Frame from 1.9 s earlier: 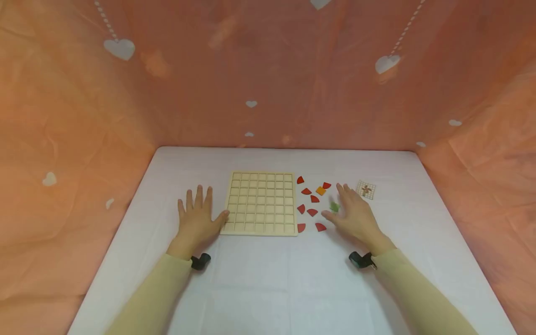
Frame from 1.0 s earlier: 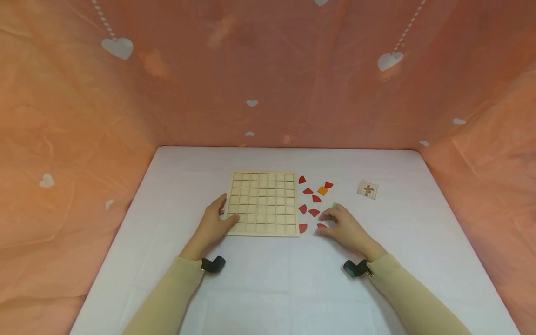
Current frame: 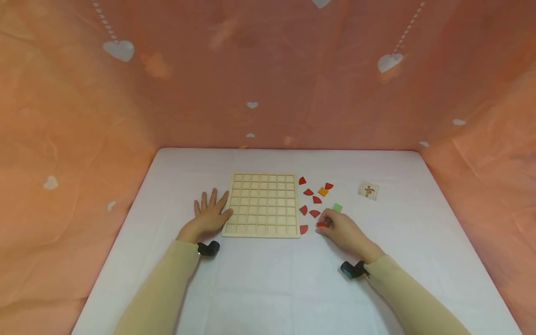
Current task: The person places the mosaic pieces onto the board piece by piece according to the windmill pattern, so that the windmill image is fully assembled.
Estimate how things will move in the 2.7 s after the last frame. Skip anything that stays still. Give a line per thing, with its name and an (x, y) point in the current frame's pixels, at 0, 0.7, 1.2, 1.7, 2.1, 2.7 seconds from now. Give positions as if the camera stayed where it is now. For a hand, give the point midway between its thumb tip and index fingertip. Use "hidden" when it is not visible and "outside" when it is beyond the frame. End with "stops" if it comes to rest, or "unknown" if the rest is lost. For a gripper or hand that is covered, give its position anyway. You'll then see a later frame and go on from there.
red quarter-circle tile: (322, 224) (293, 199) (266, 184) stops
right hand: (315, 228) (290, 198) (264, 183) (258, 186) stops

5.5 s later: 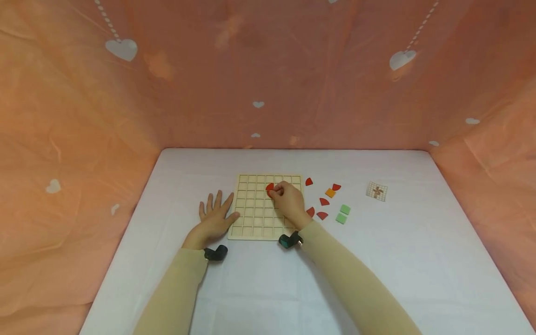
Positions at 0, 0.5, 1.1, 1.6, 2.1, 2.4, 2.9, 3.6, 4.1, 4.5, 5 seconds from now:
right hand: (269, 192) (267, 194) (267, 194) (271, 193) (300, 188) (315, 185) (320, 192) (322, 200) (334, 187) (333, 187) (331, 183)

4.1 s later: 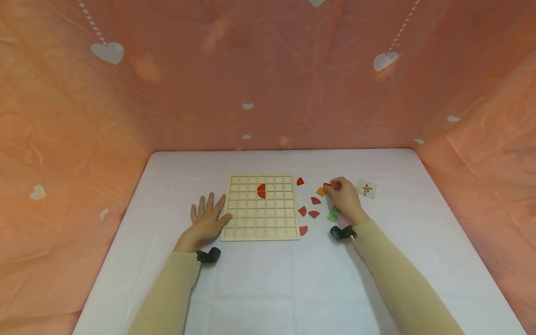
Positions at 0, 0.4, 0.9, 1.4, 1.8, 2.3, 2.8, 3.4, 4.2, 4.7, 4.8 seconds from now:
red quarter-circle tile: (327, 185) (326, 185) (328, 182) (290, 186) (272, 193) stops
right hand: (325, 186) (324, 187) (322, 182) (285, 188) (266, 193) (264, 195) (264, 195) (266, 193) (265, 195) stops

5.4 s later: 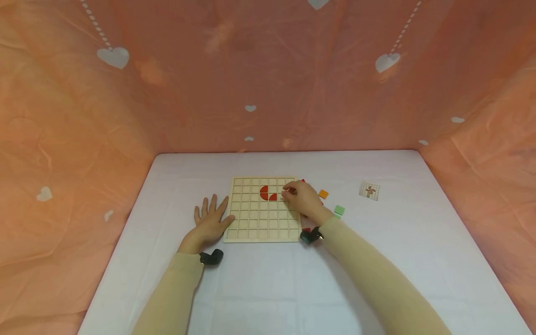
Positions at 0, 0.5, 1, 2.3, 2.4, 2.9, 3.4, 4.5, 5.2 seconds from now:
red quarter-circle tile: (318, 202) (318, 202) (317, 201) (297, 194) (293, 193) (283, 195) stops
right hand: (279, 192) (308, 193) (312, 203) (292, 194) (289, 193) (279, 195) (277, 197) (282, 197) (310, 208)

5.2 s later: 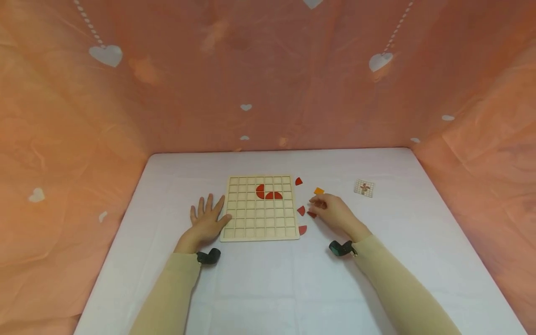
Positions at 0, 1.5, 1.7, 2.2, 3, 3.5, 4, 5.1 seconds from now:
red quarter-circle tile: (312, 214) (311, 212) (311, 212) (308, 210) (252, 199) stops
right hand: (306, 206) (306, 214) (308, 214) (302, 212) (245, 200) (247, 199) (245, 205) (265, 198)

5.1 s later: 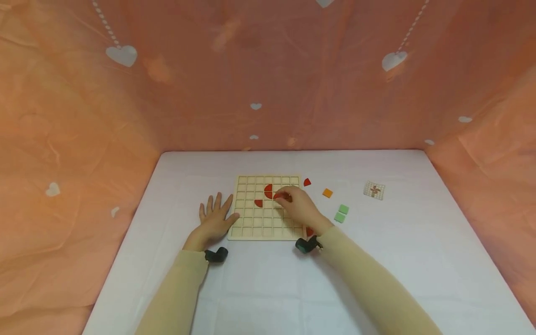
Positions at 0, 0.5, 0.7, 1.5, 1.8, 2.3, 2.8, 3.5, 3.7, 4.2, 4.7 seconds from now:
red quarter-circle tile: (310, 232) (310, 232) (310, 232) (310, 229) (310, 229) (310, 224) (288, 205) (267, 202) stops
right hand: (273, 198) (301, 205) (303, 214) (305, 231) (305, 232) (307, 225) (286, 206) (264, 204) (262, 204) (263, 201) (292, 197)

